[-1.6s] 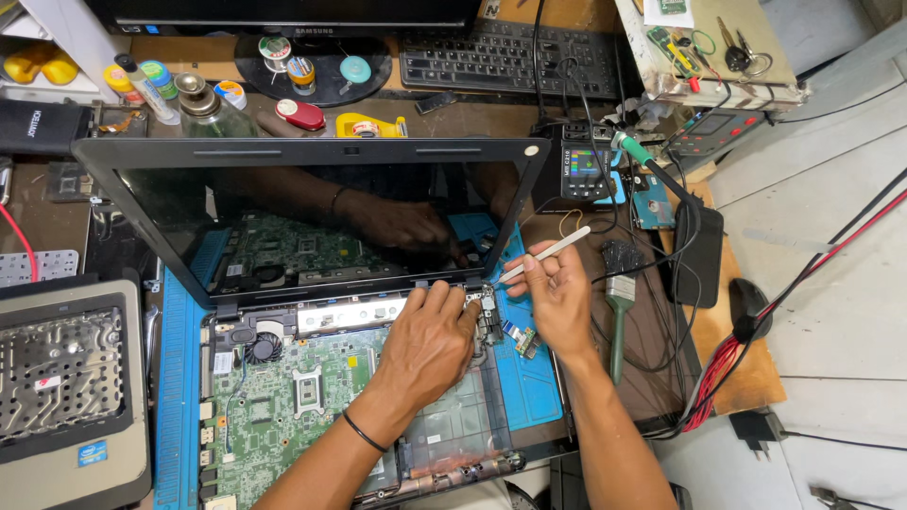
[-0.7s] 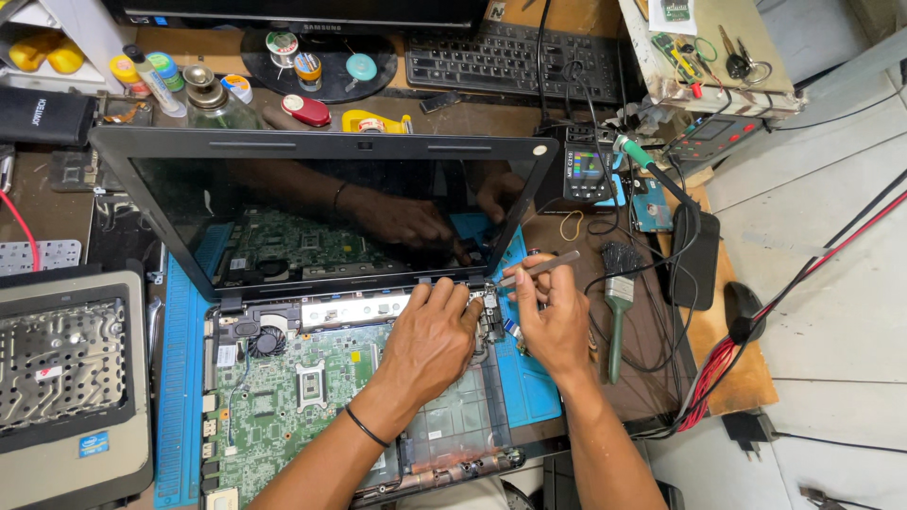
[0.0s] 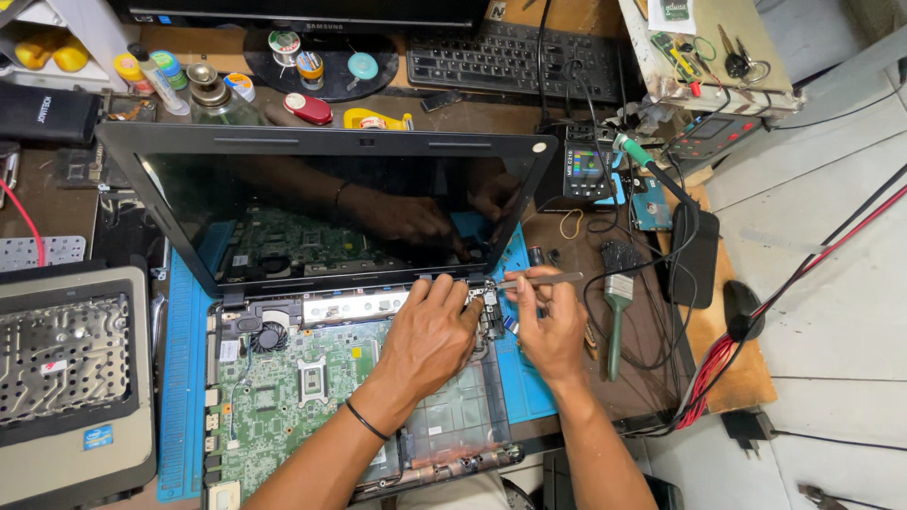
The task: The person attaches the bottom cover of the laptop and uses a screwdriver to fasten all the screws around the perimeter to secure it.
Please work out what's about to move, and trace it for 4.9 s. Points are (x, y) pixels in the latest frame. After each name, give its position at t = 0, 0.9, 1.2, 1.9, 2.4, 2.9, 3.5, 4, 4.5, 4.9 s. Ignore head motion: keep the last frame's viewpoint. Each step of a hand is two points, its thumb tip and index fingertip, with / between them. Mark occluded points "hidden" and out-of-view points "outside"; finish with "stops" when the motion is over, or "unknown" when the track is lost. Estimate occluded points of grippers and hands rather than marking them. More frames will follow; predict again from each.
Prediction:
metal tweezers: (539, 280) (547, 298) (535, 305) (546, 295) (530, 304) (535, 306) (534, 307) (527, 322) (518, 327) (517, 334)

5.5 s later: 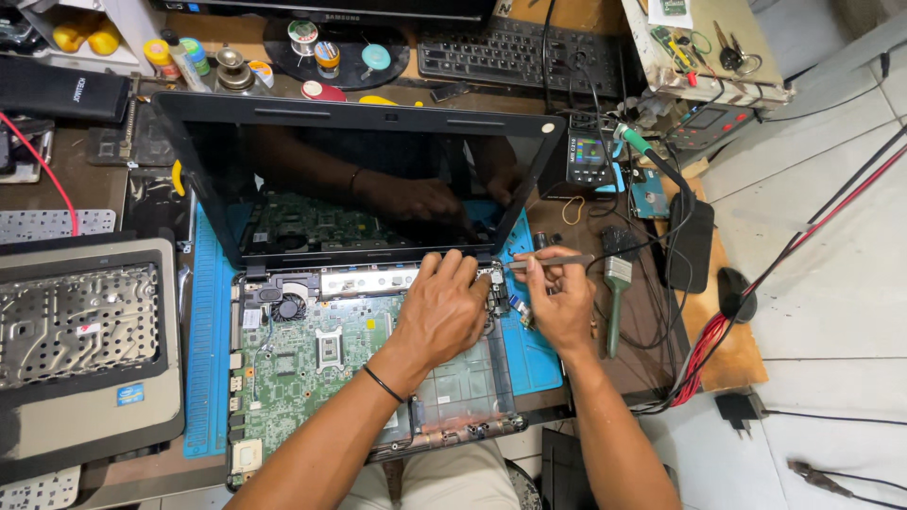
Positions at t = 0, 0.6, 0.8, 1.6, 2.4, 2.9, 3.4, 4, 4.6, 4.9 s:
metal tweezers: (547, 262) (569, 278) (568, 310) (568, 310) (568, 310) (568, 310) (568, 310) (568, 310) hidden hidden
small circuit board with ribbon cable: (523, 312) (523, 312) (523, 312) hidden hidden (527, 309) (528, 307) (550, 308) (528, 290) (514, 287)
left hand: (481, 304)/(485, 283) (450, 300)/(449, 264) (447, 308)/(447, 262) (428, 261)/(424, 256) (456, 294)/(466, 260) (470, 301)/(477, 267) (456, 290)/(464, 260) stops
right hand: (531, 261)/(540, 256) (532, 269)/(545, 256) (531, 273)/(543, 264) (458, 293)/(468, 271) (494, 287)/(483, 274) (526, 334)/(534, 299) (534, 330)/(531, 301) (542, 330)/(548, 293) (530, 305)/(530, 276) (519, 297)/(521, 289)

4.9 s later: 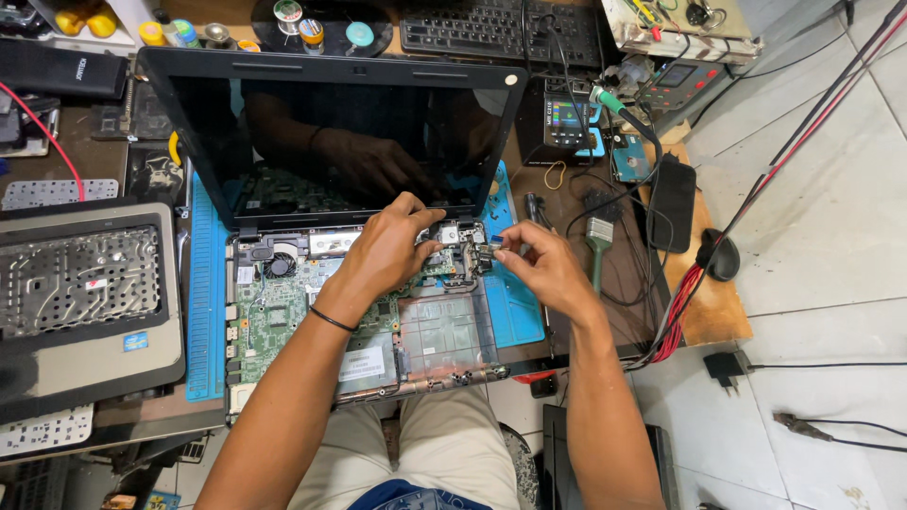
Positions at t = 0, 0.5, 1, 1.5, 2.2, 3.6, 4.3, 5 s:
small circuit board with ribbon cable: (497, 248) (486, 266) (496, 254) (476, 254) stops
left hand: (436, 246)/(442, 217) (435, 244)/(442, 217) (435, 246)/(441, 217) (435, 244)/(441, 215) (470, 274)/(473, 236) (470, 263)/(466, 258) stops
right hand: (499, 253)/(500, 245) (497, 263)/(484, 255) (493, 273)/(493, 242) (485, 274)/(470, 234) (482, 274)/(470, 240) (488, 268)/(494, 258) (486, 271)/(491, 262) (478, 275)/(486, 262)

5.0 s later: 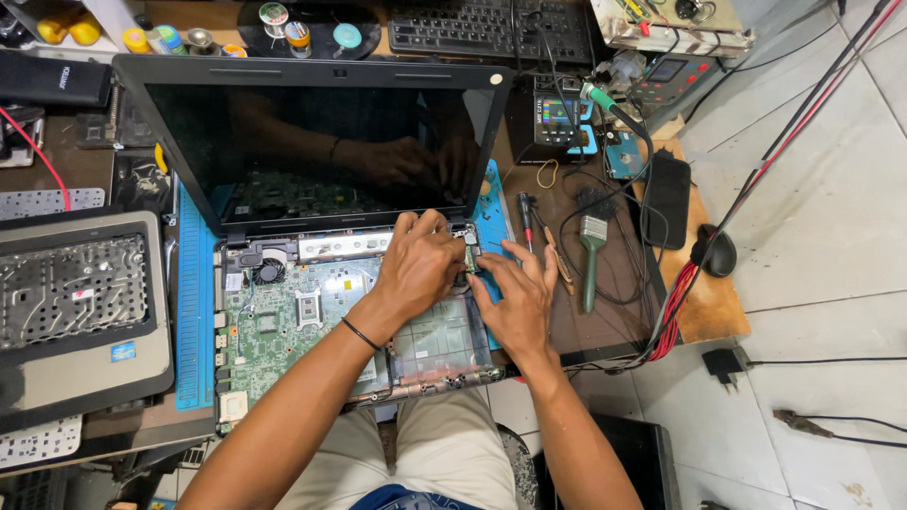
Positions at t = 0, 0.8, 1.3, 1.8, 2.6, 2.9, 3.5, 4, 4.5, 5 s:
left hand: (460, 264)/(454, 263) (456, 264)/(456, 261) (442, 265)/(453, 236) (437, 279)/(455, 239) (451, 285)/(462, 234) (459, 287)/(461, 238) (460, 283)/(461, 244) (462, 278)/(461, 241) (460, 280)/(460, 238) (461, 282)/(456, 232)

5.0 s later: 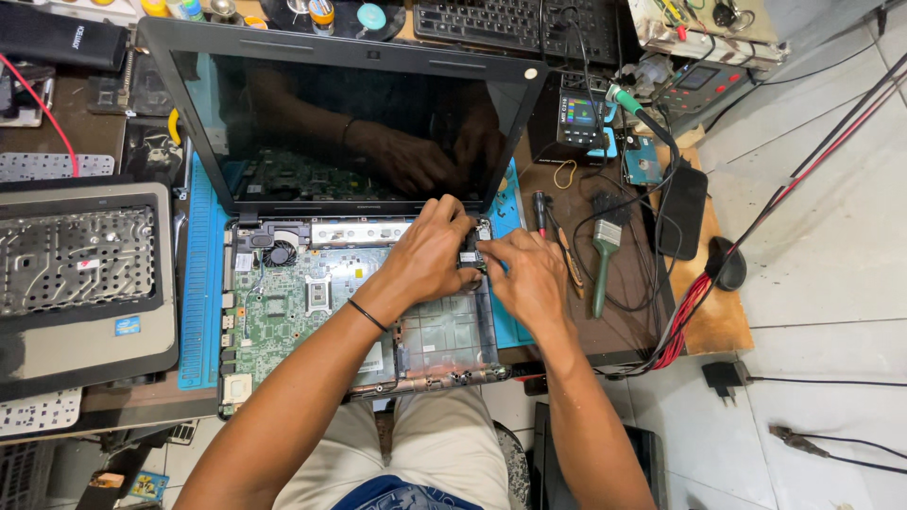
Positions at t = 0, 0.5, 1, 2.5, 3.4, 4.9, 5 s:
red and black screwdriver: (541, 228) (541, 228) (541, 228) (541, 228) (625, 236) (628, 267) (628, 267)
left hand: (473, 278)/(471, 227) (473, 275)/(466, 231) (473, 274)/(465, 231) (473, 274)/(471, 228) (475, 273)/(474, 225) (507, 261)/(510, 264) (507, 263)/(507, 269)
right hand: (487, 261)/(479, 254) (491, 261)/(481, 247) (498, 272)/(476, 261) (554, 275)/(564, 283) (617, 256)/(613, 252) (587, 258)/(611, 262) (585, 258)/(609, 262)

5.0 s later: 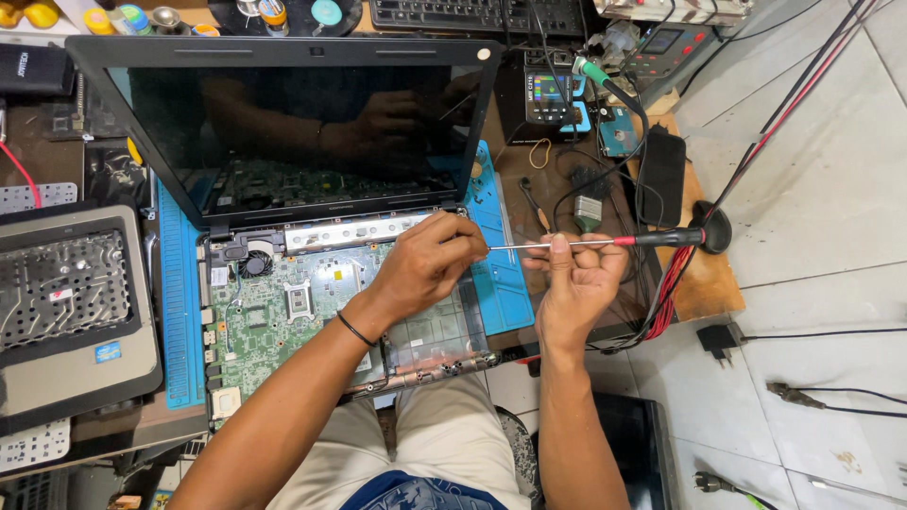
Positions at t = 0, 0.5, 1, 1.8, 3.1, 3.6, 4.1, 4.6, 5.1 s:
red and black screwdriver: (602, 242) (637, 261) (635, 263) (620, 264) (549, 218) (507, 167) (508, 170) (526, 186) (518, 175)
left hand: (482, 250)/(483, 257) (471, 231)/(468, 228) (475, 237)/(471, 232) (467, 240)/(457, 232) (452, 256)/(443, 221) stops
right hand: (562, 238)/(587, 239) (603, 252)/(628, 253) (597, 252)/(626, 254) (576, 252)/(602, 245) (506, 223)/(520, 206) (462, 196)/(469, 186) (466, 203)/(466, 199) (463, 210)/(474, 194) (480, 202)/(480, 195)

